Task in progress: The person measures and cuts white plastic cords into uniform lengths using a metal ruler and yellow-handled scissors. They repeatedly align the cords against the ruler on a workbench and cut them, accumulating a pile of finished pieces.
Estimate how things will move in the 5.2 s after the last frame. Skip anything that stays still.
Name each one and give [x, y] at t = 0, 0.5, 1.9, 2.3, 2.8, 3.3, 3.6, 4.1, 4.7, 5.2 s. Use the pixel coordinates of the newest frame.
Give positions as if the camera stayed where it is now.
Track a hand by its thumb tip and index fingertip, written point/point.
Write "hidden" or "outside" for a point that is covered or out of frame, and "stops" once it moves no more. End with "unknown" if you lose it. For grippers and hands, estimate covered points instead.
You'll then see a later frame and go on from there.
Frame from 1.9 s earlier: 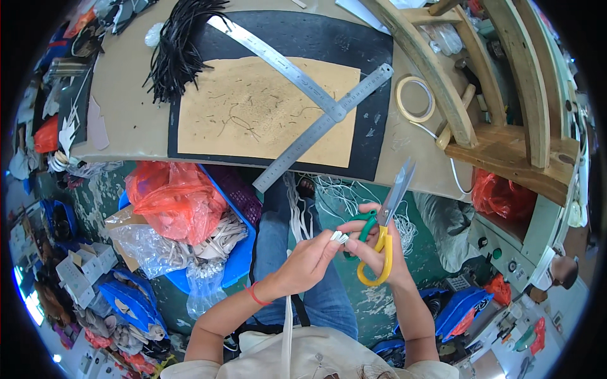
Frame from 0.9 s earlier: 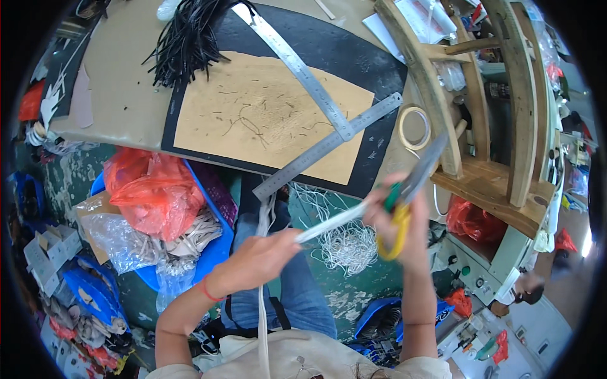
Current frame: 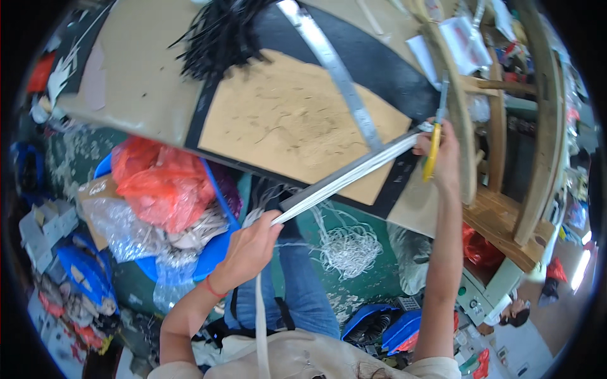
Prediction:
scissors with yellow and green handles: [437, 133] [439, 133] [316, 201] [259, 250] [386, 276] [370, 267] [377, 268] [382, 237] [370, 241] [378, 224]
bundle of long white plastic cords: [343, 180] [345, 177] [269, 167] [238, 259] [223, 289] [298, 236] [324, 231] [335, 249] [325, 242] [324, 236]
left hand: [279, 228]/[277, 217] [282, 218]/[277, 212] [264, 170]/[274, 183] [166, 254]/[185, 242] [27, 238]/[29, 228] [295, 238]/[300, 240] [323, 237]/[327, 228] [329, 243]/[330, 213] [322, 240]/[318, 206] [312, 248]/[315, 225]
right hand: [419, 136]/[427, 120] [422, 137]/[430, 121] [297, 216]/[311, 202] [260, 257]/[261, 228] [386, 273]/[393, 263] [367, 267]/[379, 252] [367, 263]/[382, 251] [351, 249]/[361, 216] [332, 247]/[350, 216] [347, 228]/[364, 201]

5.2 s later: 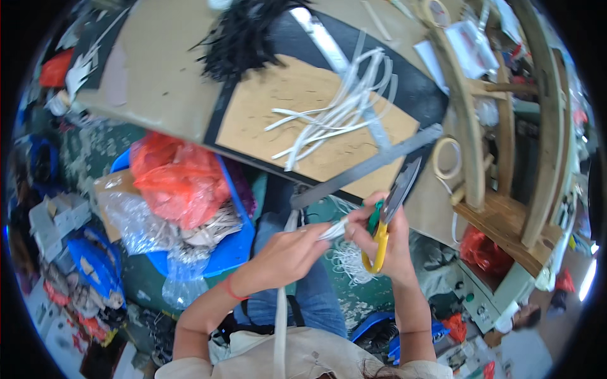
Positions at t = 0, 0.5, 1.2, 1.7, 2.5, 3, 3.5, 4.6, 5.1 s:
scissors with yellow and green handles: [385, 220] [454, 140] [451, 136] [466, 86] [333, 210] [326, 207] [297, 239] [392, 261] [378, 242]
bundle of long white plastic cords: [333, 231] [362, 183] [359, 178] [354, 127] [292, 166] [288, 172] [276, 233] [353, 256] [338, 253]
left hand: [321, 243]/[324, 221] [291, 232]/[293, 226] [294, 219]/[291, 212] [288, 179]/[290, 176] [286, 170]/[293, 179] [285, 175]/[289, 185] [256, 217]/[275, 215] [354, 261]/[358, 237] [344, 258]/[338, 214]
right hand: [355, 224]/[372, 198] [434, 141]/[446, 130] [432, 140]/[441, 128] [444, 85]/[455, 74] [318, 228]/[324, 198] [308, 217]/[320, 205] [282, 256]/[293, 224] [369, 266]/[382, 245] [354, 253]/[365, 225]

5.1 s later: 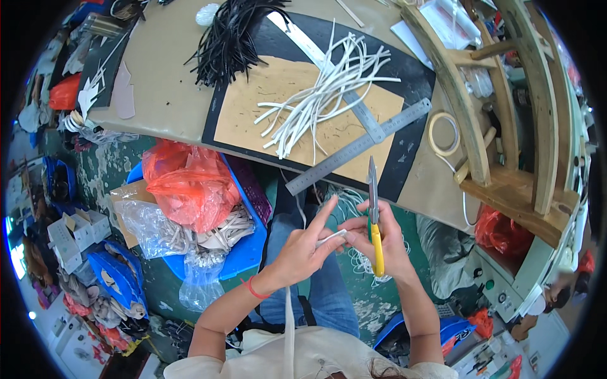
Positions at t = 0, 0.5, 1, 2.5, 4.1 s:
scissors with yellow and green handles: [375, 223] [456, 146] [438, 109] [475, 138] [399, 221]
bundle of long white plastic cords: [334, 236] [363, 190] [356, 166] [358, 185] [370, 213]
left hand: [341, 241]/[331, 197] [311, 236]/[311, 219] [292, 226]/[293, 220] [290, 227]/[294, 233] [361, 221]/[363, 229]
right hand: [350, 235]/[359, 206] [423, 154]/[434, 135] [421, 119]/[429, 103] [450, 136]/[463, 117] [378, 217]/[391, 199]

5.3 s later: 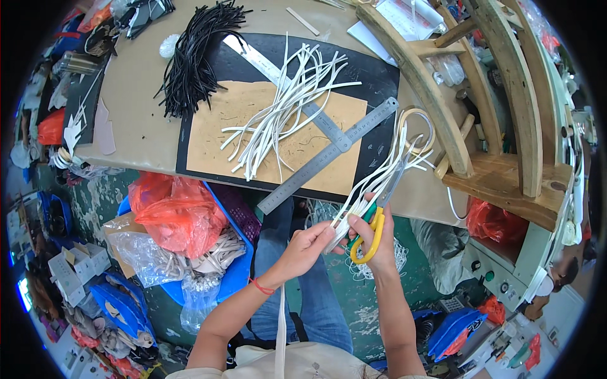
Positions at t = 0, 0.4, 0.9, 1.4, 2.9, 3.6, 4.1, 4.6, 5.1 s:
scissors with yellow and green handles: [378, 211] [372, 212] [373, 211] [367, 211] [379, 208] [368, 213] [372, 210] [369, 263] [361, 258]
left hand: [332, 230]/[343, 232] [334, 226]/[338, 236] [331, 227]/[334, 235] [329, 227]/[331, 233] [334, 228]/[340, 238] [333, 226]/[342, 236] [335, 230]/[339, 237] [336, 227]/[340, 238] [335, 232]/[336, 247]
right hand: [352, 218]/[365, 198] [348, 218]/[358, 198] [350, 218]/[360, 197] [346, 216]/[359, 196] [356, 214]/[370, 193] [346, 221]/[359, 198] [351, 216]/[366, 192] [358, 279]/[361, 250] [349, 269]/[353, 254]

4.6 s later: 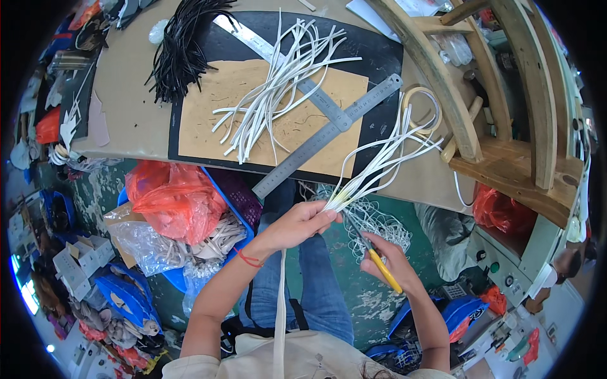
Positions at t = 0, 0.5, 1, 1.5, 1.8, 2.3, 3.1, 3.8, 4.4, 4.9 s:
scissors with yellow and green handles: [371, 250] [363, 245] [309, 250] [426, 278] [411, 280] [353, 240] [284, 224] [428, 96] [434, 106] [262, 263]
bundle of long white plastic cords: [338, 203] [336, 211] [293, 252] [252, 290] [206, 241] [277, 232] [282, 223] [321, 166] [323, 180] [283, 215]
left hand: [336, 211]/[340, 223] [334, 217]/[336, 233] [254, 226]/[270, 235] [67, 238]/[70, 240] [99, 243]/[111, 248] [261, 225]/[279, 210] [275, 222]/[282, 198] [258, 231]/[258, 234] [258, 239]/[263, 245] [304, 261]/[304, 233]
right hand: [358, 266]/[363, 236] [349, 256]/[354, 240] [304, 258]/[310, 230] [427, 275]/[435, 262] [415, 277]/[422, 264] [328, 246]/[348, 211] [287, 226]/[289, 196] [409, 102]/[420, 86] [412, 112]/[426, 95] [297, 260]/[283, 217]

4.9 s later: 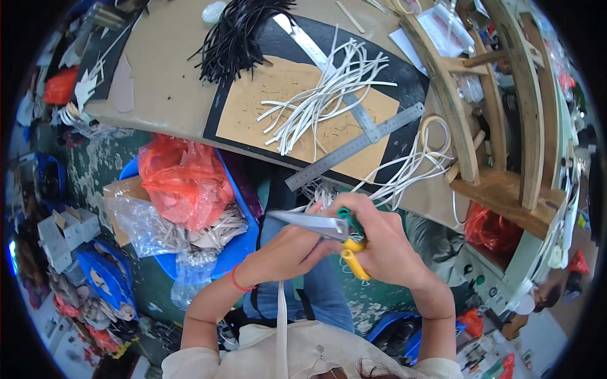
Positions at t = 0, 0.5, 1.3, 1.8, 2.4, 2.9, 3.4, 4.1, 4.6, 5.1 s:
scissors with yellow and green handles: [340, 232] [435, 152] stops
bundle of long white plastic cords: [318, 207] [269, 223] [244, 237] [244, 234] [255, 232] [306, 220] [332, 223] [324, 235] [315, 240] [318, 227]
left hand: [332, 249]/[335, 224] [207, 202]/[229, 224] [186, 214]/[205, 231] [191, 215]/[219, 223] [218, 215]/[243, 218] [291, 189]/[303, 202] [318, 226]/[323, 217] [298, 235]/[303, 237] [319, 248]/[323, 247] [326, 243]/[330, 234]
right hand: [335, 244]/[336, 204] [426, 169]/[437, 156] [263, 229]/[266, 219] [275, 245]/[285, 238] [288, 251]/[287, 243] [339, 227]/[327, 232] [354, 223]/[342, 226] [392, 245]/[389, 235] [425, 256]/[435, 251] [353, 243]/[341, 237]

